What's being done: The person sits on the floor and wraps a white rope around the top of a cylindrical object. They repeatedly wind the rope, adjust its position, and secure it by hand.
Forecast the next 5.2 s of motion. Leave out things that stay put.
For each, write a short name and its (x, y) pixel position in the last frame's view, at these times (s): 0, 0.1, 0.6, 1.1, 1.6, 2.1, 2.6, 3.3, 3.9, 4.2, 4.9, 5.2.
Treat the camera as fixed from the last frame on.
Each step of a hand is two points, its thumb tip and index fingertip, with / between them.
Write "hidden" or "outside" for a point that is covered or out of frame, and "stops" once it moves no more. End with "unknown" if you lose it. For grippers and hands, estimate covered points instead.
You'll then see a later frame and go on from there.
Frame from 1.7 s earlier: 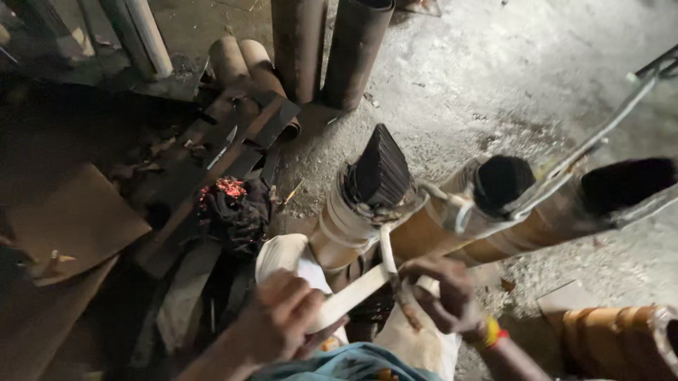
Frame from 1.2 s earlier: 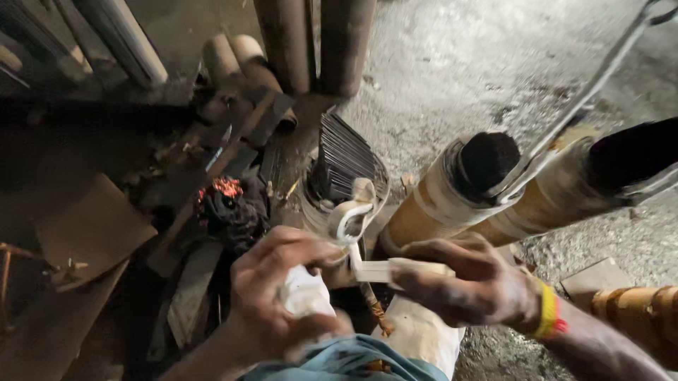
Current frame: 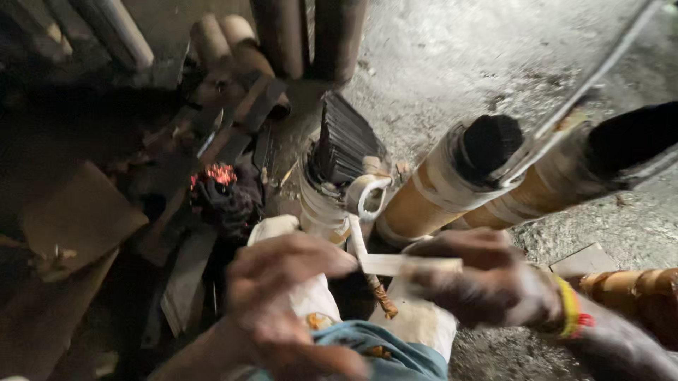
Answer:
roll of white cloth tape: (432, 271) (450, 267) (327, 310) (397, 316) (353, 294) (337, 362) (403, 268) (339, 303) (338, 309) (336, 305) (326, 302) (322, 301)
white-taped short lead wire: (362, 256) (362, 256) (384, 253) (359, 254) (359, 254) (359, 254) (359, 254) (359, 254) (380, 268) (377, 270) (369, 293) (359, 268)
left hand: (366, 326)/(348, 263) (343, 285)/(334, 236) (353, 314)/(333, 291) (357, 330)/(348, 310) (383, 306)/(362, 274) (345, 369)/(328, 339) (386, 295)/(367, 250) (362, 311)/(342, 288) (363, 319)/(340, 299) (359, 321)/(337, 298) (343, 312)/(330, 284) (342, 309)/(325, 288)
right hand: (423, 307)/(408, 277) (437, 276)/(430, 249) (395, 302)/(392, 282) (412, 331)/(383, 317) (379, 324)/(370, 297) (390, 340)/(368, 326) (457, 250)/(428, 266) (417, 319)/(399, 293) (406, 339)/(390, 336) (394, 341)/(386, 328) (353, 352)/(356, 349) (380, 355)/(365, 315)

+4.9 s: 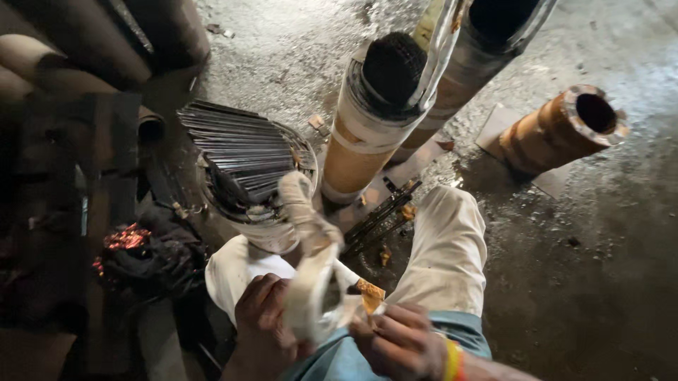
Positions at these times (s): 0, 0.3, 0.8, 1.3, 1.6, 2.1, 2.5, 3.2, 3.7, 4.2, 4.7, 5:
roll of white cloth tape: (309, 312) (305, 313) (295, 311) (298, 315) (299, 312) (300, 313) (299, 315) (307, 311) (316, 304) stops
white-taped short lead wire: (344, 275) (322, 262) (318, 258) (315, 259) (320, 256) (316, 257) (315, 259) (331, 259) (338, 247) (337, 246) (335, 246) (334, 251)
left hand: (330, 310)/(303, 290) (327, 307)/(300, 299) (320, 306)/(290, 299) (322, 313)/(297, 304) (322, 309)/(294, 301) (324, 307)/(294, 300) (323, 307)/(292, 308) (334, 307)/(302, 301) (344, 308)/(310, 299) stops
right hand: (359, 332)/(360, 328) (385, 326)/(351, 295) (376, 285)/(366, 264) (360, 289)/(356, 275) (375, 274)/(378, 260) (347, 265)/(346, 279) (371, 359)/(383, 348) (358, 281)/(349, 295) (370, 273)/(364, 286) (374, 270)/(359, 282) (370, 273)/(354, 280) (400, 283)/(373, 279)

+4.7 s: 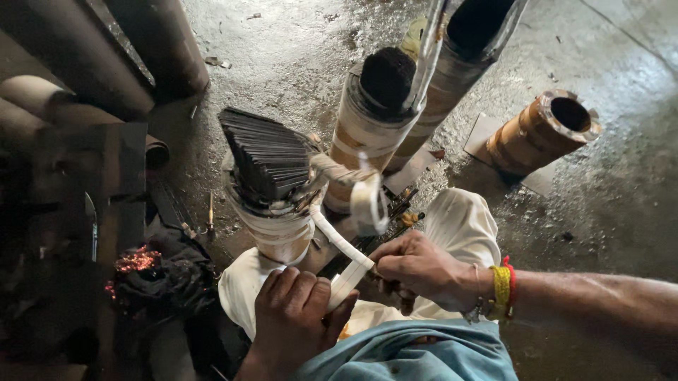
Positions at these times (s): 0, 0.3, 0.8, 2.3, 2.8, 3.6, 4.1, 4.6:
roll of white cloth tape: (328, 297) (330, 300) (324, 303) (312, 309) (313, 308) (311, 307) (323, 306) (328, 306)
white-taped short lead wire: (344, 244) (344, 249) (341, 259) (323, 262) (320, 257) (314, 262) (319, 253) (331, 247)
left hand: (355, 296)/(325, 294) (354, 298)/(323, 295) (344, 300)/(318, 287) (333, 304)/(303, 302) (335, 300)/(305, 301) (326, 300)/(299, 299) (343, 293)/(317, 302) (351, 294)/(321, 299)
right hand: (377, 269)/(363, 278) (406, 276)/(381, 277) (367, 275)/(370, 294) (347, 295)/(338, 272) (364, 284)/(349, 262) (373, 324)/(364, 325) (353, 284)/(352, 264) (360, 280)/(360, 264)

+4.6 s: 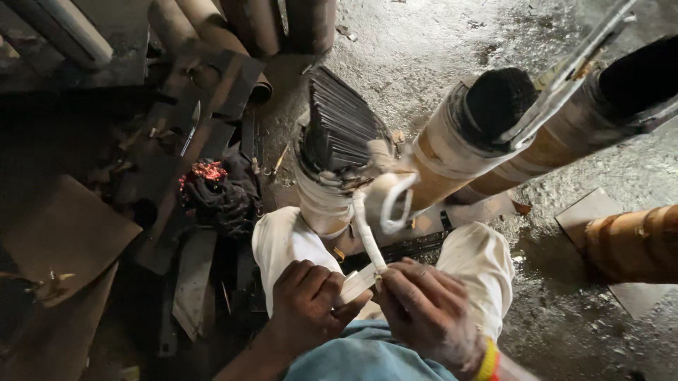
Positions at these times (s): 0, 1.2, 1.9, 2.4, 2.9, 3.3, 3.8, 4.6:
roll of white cloth tape: (341, 294) (336, 304) (318, 320) (344, 344) (418, 295) (439, 249) (433, 240) (320, 273)
white-taped short lead wire: (370, 243) (372, 246) (369, 249) (373, 248) (373, 248) (341, 258) (344, 262) (345, 250)
left hand: (367, 295)/(338, 284) (352, 306)/(326, 300) (343, 314)/(313, 309) (356, 334)/(339, 325) (456, 339)/(408, 290) (359, 311)/(377, 308) (379, 308)/(383, 333) (347, 289)/(332, 249)
right hand: (381, 287)/(389, 273) (428, 301)/(428, 272) (379, 288)/(376, 272) (364, 298)/(393, 249) (399, 308)/(397, 239) (446, 262)/(429, 254) (444, 253)/(426, 259) (328, 299)/(317, 283)

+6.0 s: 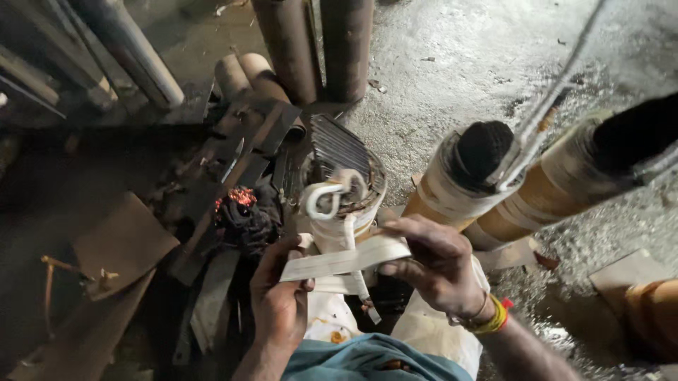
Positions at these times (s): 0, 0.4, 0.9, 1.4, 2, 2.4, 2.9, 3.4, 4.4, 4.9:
roll of white cloth tape: (307, 270) (334, 278) (351, 285) (364, 297) (426, 295) (407, 308) (392, 311) (384, 306) (368, 295) (350, 312)
white-taped short lead wire: (356, 267) (356, 267) (360, 263) (356, 251) (356, 251) (356, 251) (343, 284) (350, 276) (340, 278) (339, 276)
left hand: (303, 264)/(303, 244) (331, 263)/(346, 248) (335, 264)/(354, 256) (340, 275)/(336, 260) (389, 250)/(393, 237) (345, 307)/(326, 267) (372, 309)/(358, 274) (368, 325)/(380, 329) (349, 329)/(347, 316) (362, 337)/(342, 299)
right hand: (381, 275)/(379, 232) (390, 279)/(385, 249) (373, 280)/(360, 239) (383, 307)/(367, 272) (415, 311)/(407, 276) (398, 325)/(394, 290) (384, 325)/(381, 282) (376, 318)/(373, 291) (352, 302)/(343, 290) (386, 267)/(366, 239)

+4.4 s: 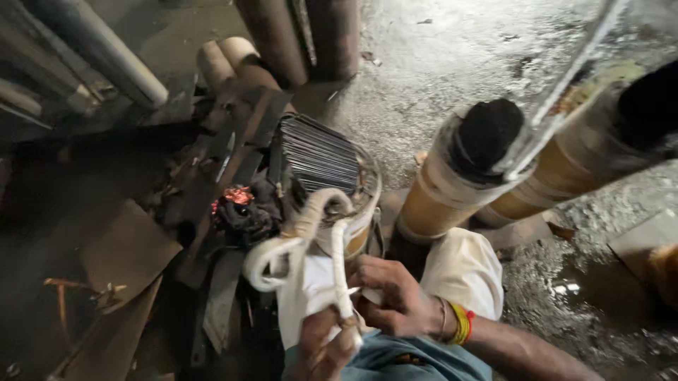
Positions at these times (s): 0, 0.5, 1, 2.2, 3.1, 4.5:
roll of white cloth tape: (371, 296) (354, 316) (380, 279) (391, 264) (392, 267) (331, 254)
metal cutting pliers: (382, 231) (382, 231) (379, 225) (365, 323) (375, 327) (379, 266)
left hand: (355, 332)/(353, 315) (369, 339)/(343, 305) (411, 293)/(373, 261) (424, 278)/(380, 265) (418, 271)/(392, 267) (358, 257)/(349, 241)
right hand: (355, 305)/(344, 294) (389, 264)/(367, 233) (356, 240)/(369, 228) (366, 352)/(357, 337) (357, 352)/(362, 312) (344, 298)/(339, 295)

